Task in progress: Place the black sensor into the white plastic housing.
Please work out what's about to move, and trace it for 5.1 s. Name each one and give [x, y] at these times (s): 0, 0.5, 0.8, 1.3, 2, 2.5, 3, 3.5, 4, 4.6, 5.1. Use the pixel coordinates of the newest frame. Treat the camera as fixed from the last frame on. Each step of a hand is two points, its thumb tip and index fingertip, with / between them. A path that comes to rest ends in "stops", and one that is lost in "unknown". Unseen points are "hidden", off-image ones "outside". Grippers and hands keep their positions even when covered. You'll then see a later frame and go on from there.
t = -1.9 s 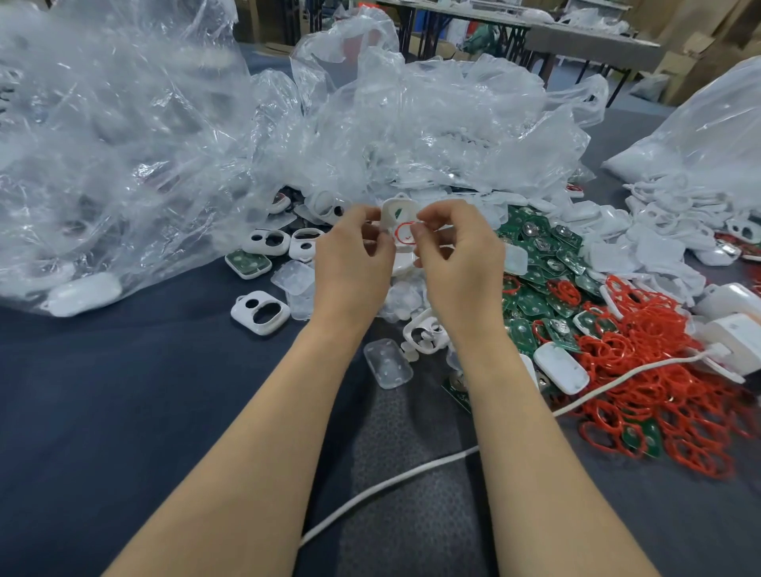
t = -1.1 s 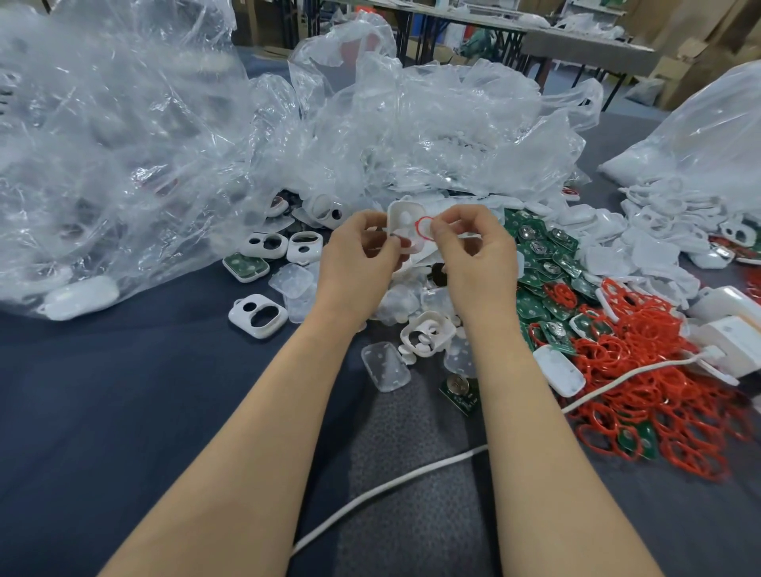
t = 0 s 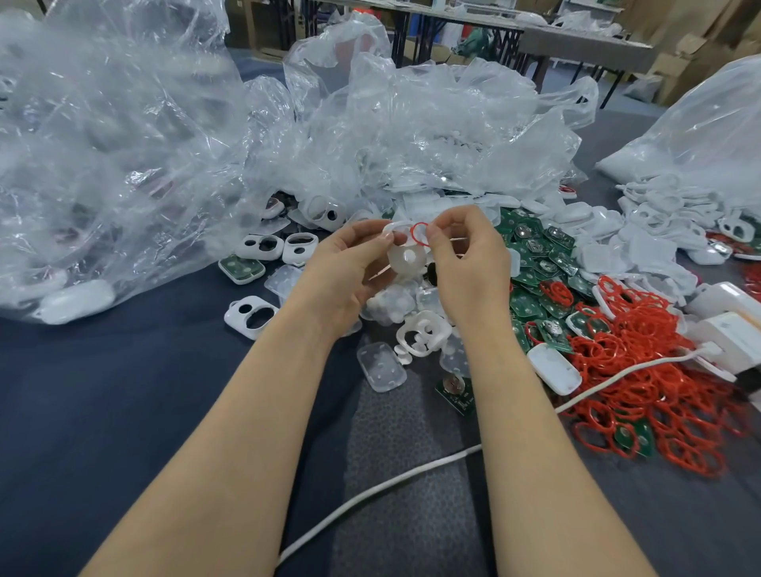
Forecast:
white plastic housing: [407, 249] [403, 246] [405, 246] [404, 249] [400, 252] [401, 255] [404, 257] [391, 259] [389, 218] [405, 248] [408, 254]
red oval ring: [420, 234] [404, 237] [408, 238] [405, 237] [404, 236] [407, 241] [418, 249] [413, 254] [406, 233] [409, 242] [414, 246]
left hand: [391, 237]/[392, 225] [394, 231]/[399, 223] [394, 231]/[403, 225] [407, 240]/[402, 229] [389, 229]/[401, 224] [393, 231]/[402, 223] [392, 243]/[405, 229] [394, 270]/[377, 254] [383, 214]/[399, 201] [411, 243]/[417, 238] [406, 236]/[424, 239]
right hand: [428, 224]/[432, 224] [421, 228]/[415, 220] [420, 228]/[423, 232] [416, 229]/[421, 232] [414, 231]/[418, 232] [411, 235]/[417, 242] [417, 241]/[423, 249] [414, 254]/[422, 259] [404, 230]/[413, 235] [418, 240]/[424, 247] [417, 242]/[424, 251]

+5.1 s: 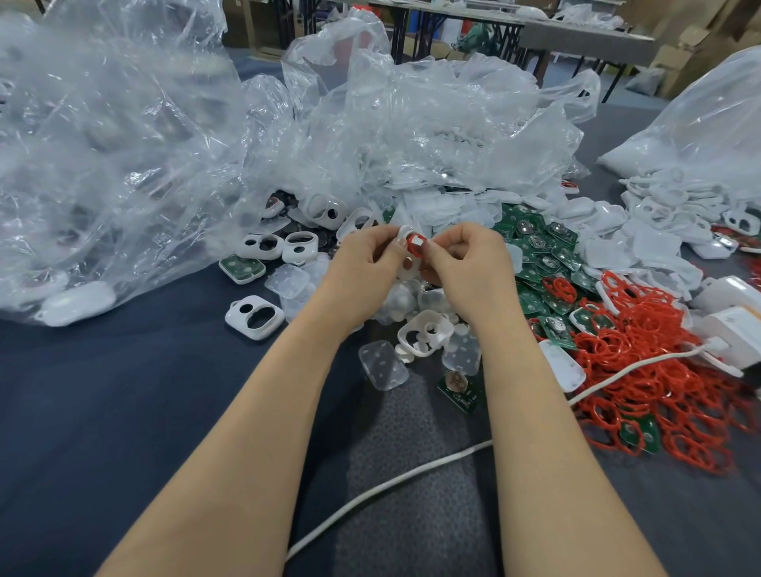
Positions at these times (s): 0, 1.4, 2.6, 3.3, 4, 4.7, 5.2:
white plastic housing: [410, 252] [406, 254] [405, 255] [403, 255] [401, 253] [396, 241] [399, 248]
red oval ring: [416, 244] [411, 246] [412, 244] [407, 243] [404, 241] [399, 229] [400, 235]
left hand: [407, 233]/[426, 237] [394, 237]/[420, 243] [393, 229]/[412, 242] [389, 230]/[410, 245] [394, 231]/[410, 242] [393, 230]/[407, 234] [387, 222]/[406, 234]
right hand: [418, 239]/[426, 249] [418, 240]/[425, 246] [414, 236]/[422, 244] [416, 235]/[424, 243] [418, 232]/[424, 240] [413, 222]/[419, 224] [411, 227]/[406, 230]

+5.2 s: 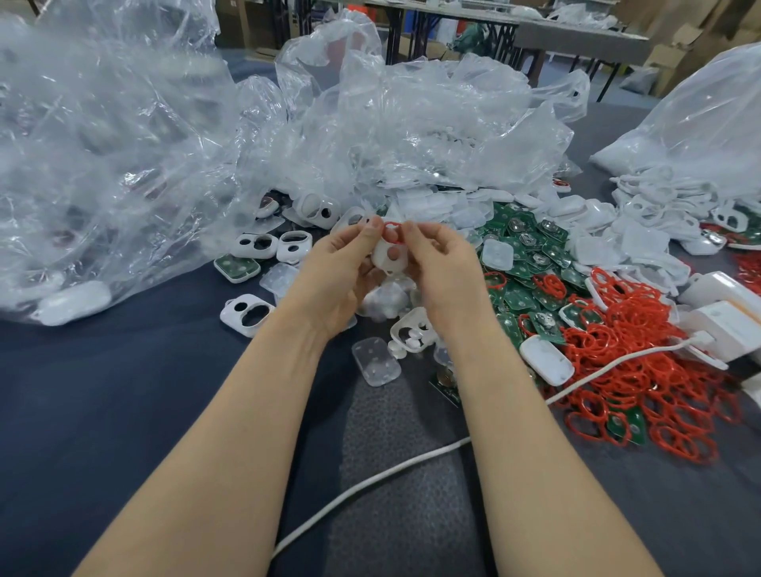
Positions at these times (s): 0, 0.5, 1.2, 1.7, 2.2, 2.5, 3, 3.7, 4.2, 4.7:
red oval ring: [392, 233] [395, 234] [398, 240] [403, 238] [401, 241] [399, 242] [403, 245] [395, 232] [397, 230] [395, 240]
left hand: [379, 221]/[397, 232] [381, 218]/[397, 236] [379, 226]/[399, 243] [398, 227]/[404, 240] [384, 219]/[398, 246] [385, 221]/[401, 240] [395, 229]/[406, 239] [387, 226]/[402, 228] [378, 225]/[402, 228] [382, 230]/[401, 237]
right hand: [403, 225]/[398, 228] [407, 228]/[403, 219] [407, 232]/[405, 233] [410, 235]/[405, 238] [413, 236]/[407, 238] [415, 237]/[407, 238] [416, 238]/[410, 240] [405, 228]/[409, 221] [411, 224]/[410, 226] [404, 232]/[406, 235]

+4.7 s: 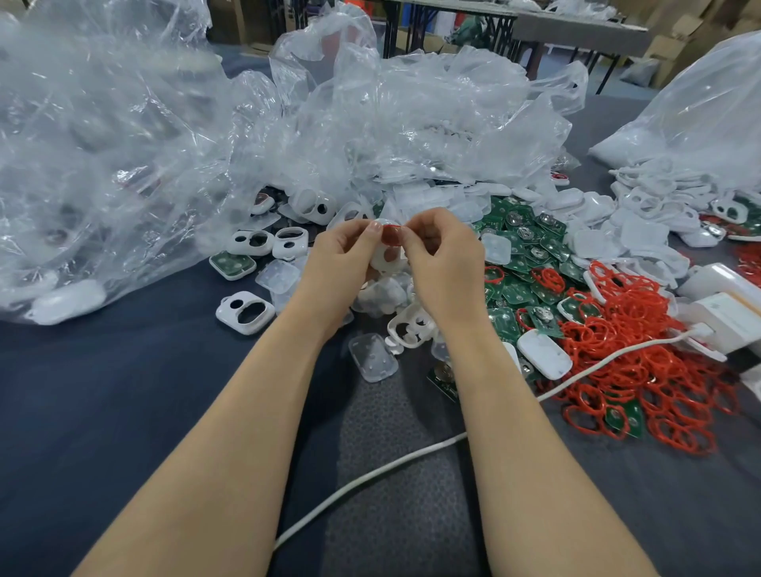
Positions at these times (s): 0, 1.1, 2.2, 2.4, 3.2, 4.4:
white plastic housing: [388, 247] [389, 241] [391, 235] [396, 220] [369, 229] [384, 212]
red oval ring: [391, 236] [393, 227] [395, 225] [402, 211] [367, 242] [386, 223]
black oval sensor: hidden hidden hidden [422, 274] [420, 261] [408, 209]
left hand: [378, 225]/[397, 232] [380, 222]/[399, 226] [380, 218]/[392, 212] [345, 196]/[374, 221] [356, 228]/[370, 237] [366, 223]/[387, 218]
right hand: [400, 227]/[402, 230] [399, 223]/[392, 224] [407, 226]/[396, 225] [415, 213]/[414, 213] [415, 265]/[421, 261] [421, 208]/[414, 202]

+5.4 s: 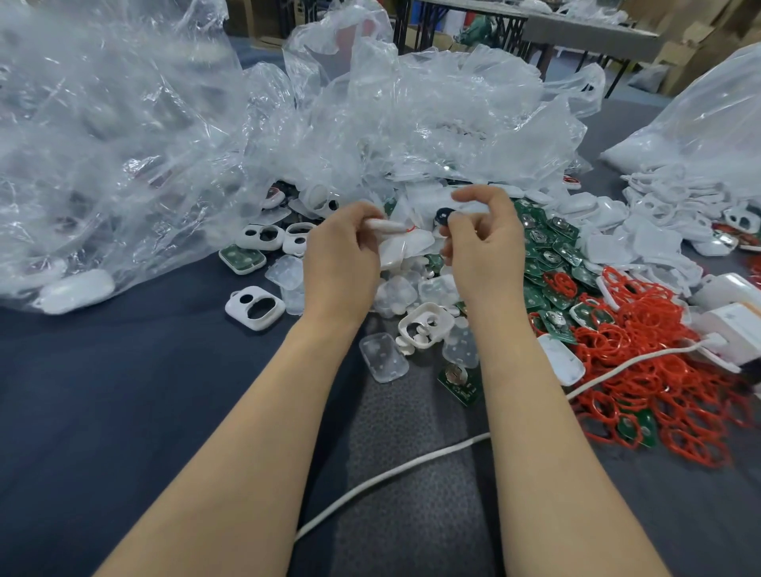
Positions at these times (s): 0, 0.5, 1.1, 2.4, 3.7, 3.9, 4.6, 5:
white plastic housing: [388, 226] [409, 210] [389, 215] [407, 240] [413, 211] [410, 210] [407, 206] [377, 214]
red oval ring: [404, 228] [402, 203] [385, 208] [407, 227] [413, 195] [410, 195] hidden hidden
black oval sensor: [445, 217] [439, 211] [432, 204] [409, 230] [415, 198] [411, 197] [387, 202] [375, 204]
left hand: [364, 225]/[388, 217] [407, 208]/[401, 214] [374, 222]/[379, 218] [394, 215]/[396, 229] [393, 207]/[387, 204] [392, 203]/[378, 202] [390, 206]/[394, 198] [371, 198]/[374, 197]
right hand: [455, 218]/[450, 201] [416, 215]/[409, 250] [430, 211]/[427, 196] [411, 222]/[414, 214] [426, 205]/[430, 201] [422, 203]/[429, 203] [417, 208]/[420, 208] [415, 215]/[418, 199]

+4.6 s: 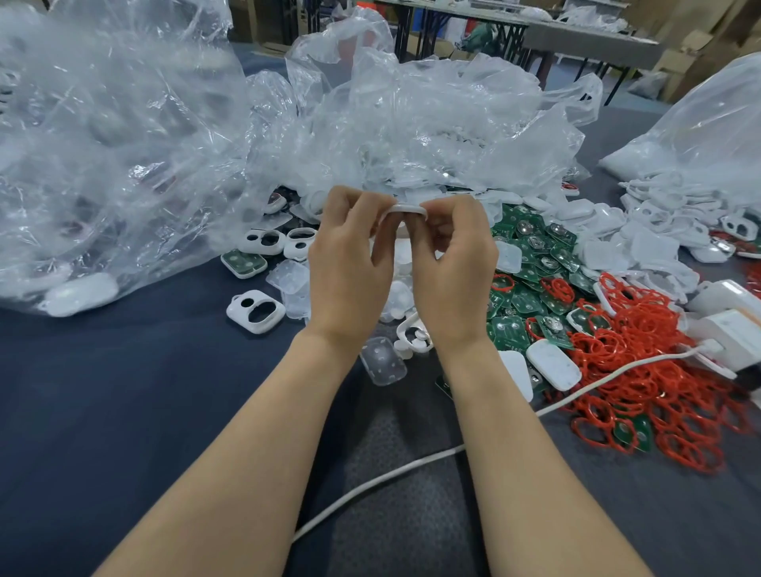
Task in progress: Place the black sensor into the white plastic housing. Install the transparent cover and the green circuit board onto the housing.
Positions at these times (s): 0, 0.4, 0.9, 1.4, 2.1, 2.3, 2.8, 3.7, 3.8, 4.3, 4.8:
white plastic housing: [407, 212] [377, 219] [267, 194] [160, 162] [362, 220] [368, 225] [378, 233] [387, 237] [387, 235] [394, 227] [405, 222]
black oval sensor: [387, 208] [375, 210] [260, 183] [146, 150] [361, 211] [365, 218] [375, 226] [383, 228] [384, 226] [393, 220] [404, 217]
small white button: hidden hidden hidden hidden hidden hidden [410, 247] [420, 235] [420, 235] [406, 236] [408, 234]
left hand: [390, 212]/[394, 204] [371, 203]/[374, 203] [263, 181]/[264, 179] [165, 150]/[157, 139] [359, 216]/[359, 215] [365, 221]/[363, 218] [379, 226]/[372, 221] [381, 225]/[379, 222] [382, 224]/[380, 221] [392, 237]/[398, 215] [397, 252]/[408, 212]
right hand: [417, 213]/[419, 214] [415, 220]/[417, 205] [394, 284]/[399, 275] [382, 230]/[374, 216] [372, 295]/[372, 282] [399, 271]/[382, 265] [410, 251]/[410, 236] [417, 236]/[419, 228] [417, 236]/[419, 227] [409, 231]/[407, 228] [410, 234]/[414, 228]

